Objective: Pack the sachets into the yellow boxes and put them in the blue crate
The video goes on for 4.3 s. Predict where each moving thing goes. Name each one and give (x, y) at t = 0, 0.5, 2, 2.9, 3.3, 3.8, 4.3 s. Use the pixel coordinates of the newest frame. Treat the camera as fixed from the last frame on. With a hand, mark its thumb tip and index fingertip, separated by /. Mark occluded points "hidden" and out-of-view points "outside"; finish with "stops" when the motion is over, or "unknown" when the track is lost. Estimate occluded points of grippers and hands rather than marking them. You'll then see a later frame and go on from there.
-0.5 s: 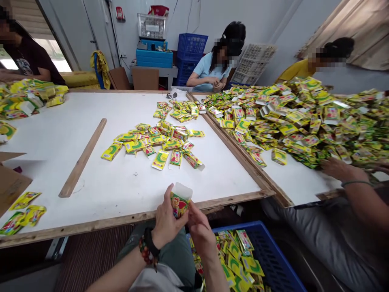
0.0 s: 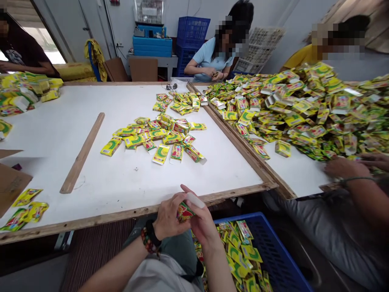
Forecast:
yellow sachet box: (161, 154) (161, 154) (181, 199) (182, 201) hidden hidden hidden
yellow sachet box: (177, 152) (177, 152) (177, 152) (177, 152) (183, 151) (193, 190) (185, 207)
left hand: (187, 216)/(185, 197) (189, 216)/(187, 197) (186, 207)/(175, 184) (188, 212)/(184, 196) (176, 161)/(187, 158) (187, 196)/(191, 176) (190, 215)/(182, 193)
right hand: (186, 200)/(182, 185) (187, 203)/(184, 191) (191, 209)/(185, 195) (180, 206)/(177, 190) (218, 224)/(217, 213) (200, 201)/(197, 189) (184, 200)/(178, 192)

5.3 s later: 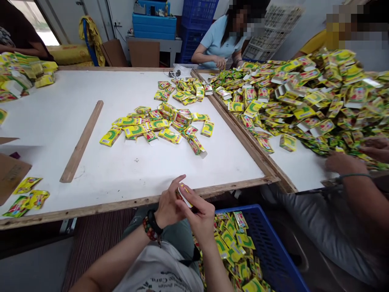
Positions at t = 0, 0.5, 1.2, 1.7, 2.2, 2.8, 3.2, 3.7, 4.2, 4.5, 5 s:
yellow sachet box: (184, 196) (177, 195) (223, 227) hidden hidden hidden hidden hidden hidden hidden hidden
yellow sachet box: (196, 146) (196, 146) (196, 146) (205, 163) (185, 193) (184, 194) (179, 195) (183, 196) (185, 193) (183, 194) hidden
left hand: (190, 204)/(182, 182) (185, 199)/(182, 186) (193, 189)/(202, 173) (204, 162)/(203, 160) (188, 197)/(180, 179) (187, 198)/(183, 180) (188, 199)/(178, 188) (188, 202)/(181, 189) (188, 198)/(184, 178) (187, 195)/(183, 183) (153, 149)/(163, 141)
right hand: (178, 201)/(178, 188) (177, 200)/(172, 184) (215, 212)/(211, 198) (220, 199)/(219, 184) (185, 187)/(185, 189) (180, 191)/(181, 187) (188, 189)/(181, 180) (181, 192)/(179, 182) (182, 189)/(180, 178) (177, 192)/(175, 177) (220, 215)/(218, 206)

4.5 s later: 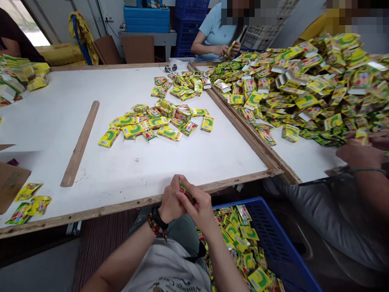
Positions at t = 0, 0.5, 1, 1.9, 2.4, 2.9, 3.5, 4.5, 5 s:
yellow sachet box: (150, 135) (148, 134) (167, 154) (184, 193) (180, 192) hidden hidden hidden hidden
yellow sachet box: (132, 130) (132, 130) (132, 130) (132, 130) (132, 130) (126, 137) (190, 198) (183, 192) (190, 200)
left hand: (190, 192)/(186, 180) (153, 147)/(162, 139) (169, 165)/(168, 150) (191, 201)/(186, 180) (189, 200)/(187, 186) (136, 140)/(141, 135) (191, 200)/(180, 174) (189, 196)/(182, 181) (191, 199)/(188, 180)
right hand: (180, 191)/(177, 175) (224, 210)/(222, 202) (190, 193)/(187, 179) (182, 192)/(180, 179) (183, 196)/(178, 181) unknown

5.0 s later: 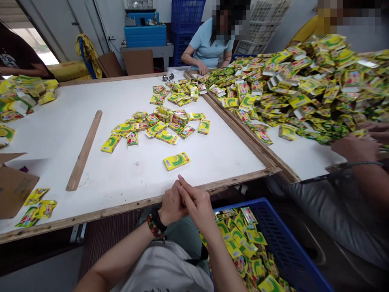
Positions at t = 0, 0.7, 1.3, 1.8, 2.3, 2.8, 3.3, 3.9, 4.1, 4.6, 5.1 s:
yellow sachet box: (181, 195) (218, 221) hidden hidden hidden hidden hidden hidden hidden hidden hidden
yellow sachet box: (176, 161) (176, 161) (183, 184) (183, 193) (190, 198) (185, 194) (185, 194) (184, 197) (185, 196) stops
left hand: (190, 200)/(186, 182) (192, 187)/(191, 170) (181, 183)/(179, 167) (188, 200)/(182, 185) (193, 203)/(190, 186) (193, 200)/(187, 183) (191, 200)/(184, 185) (190, 207)/(182, 185) (193, 208)/(184, 186) (193, 203)/(182, 183) (190, 198)/(185, 182)
right hand: (180, 189)/(177, 176) (215, 205)/(213, 192) (195, 187)/(189, 177) (184, 189)/(183, 184) (188, 189)/(185, 181) (185, 188)/(182, 176) (184, 194)/(183, 176) (180, 201)/(174, 180) (183, 201)/(176, 179) (184, 193)/(178, 182) (179, 197)/(179, 176)

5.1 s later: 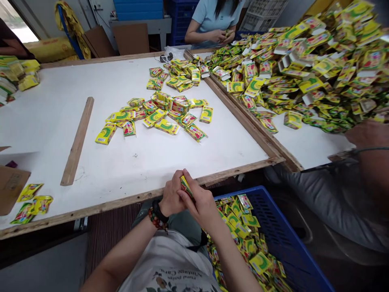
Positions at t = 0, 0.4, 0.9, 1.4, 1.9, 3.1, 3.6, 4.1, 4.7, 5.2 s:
yellow sachet box: (106, 134) (106, 134) (102, 133) (175, 180) (183, 188) hidden hidden hidden hidden hidden
yellow sachet box: (196, 132) (196, 132) (196, 132) (196, 132) (196, 132) (196, 132) (184, 177) (182, 188) (184, 184) (189, 192)
left hand: (192, 191)/(186, 175) (195, 200)/(192, 182) (116, 131)/(107, 129) (188, 189)/(181, 172) (191, 191)/(181, 173) (191, 183)/(197, 184) (191, 186)/(182, 155) (190, 192)/(182, 175) (191, 190)/(182, 171) (190, 195)/(190, 171)
right hand: (181, 191)/(180, 169) (186, 191)/(187, 173) (211, 198)/(207, 188) (182, 172)/(182, 184) (184, 181)/(178, 169) (200, 143)/(206, 129) (191, 182)/(196, 150) (186, 184)/(181, 173) (185, 175)/(182, 166) (199, 192)/(193, 182)

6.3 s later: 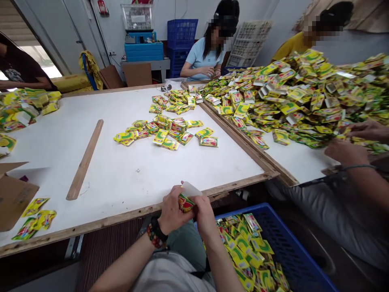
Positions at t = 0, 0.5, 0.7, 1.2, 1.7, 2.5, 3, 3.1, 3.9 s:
yellow sachet box: (186, 201) (185, 198) (182, 193) hidden hidden hidden hidden hidden hidden
yellow sachet box: (160, 136) (160, 136) (160, 136) (160, 136) (173, 179) (183, 196) (183, 197) (182, 194) hidden
yellow sachet box: (171, 144) (171, 144) (171, 144) (171, 144) (186, 186) (187, 184) (187, 184) (187, 184) (188, 186)
left hand: (191, 206)/(182, 188) (193, 204)/(185, 188) (189, 202)/(184, 189) (169, 140)/(164, 132) (183, 183)/(180, 166) (192, 205)/(181, 183) (192, 206)/(184, 185) (192, 206)/(188, 189) (183, 192)/(183, 180)
right hand: (190, 192)/(181, 188) (186, 192)/(182, 183) (180, 199)/(175, 184) (221, 214)/(218, 202) (183, 188)/(177, 174) (191, 190)/(182, 183) (181, 196)/(178, 186) (182, 197)/(179, 186) (217, 200)/(219, 192)

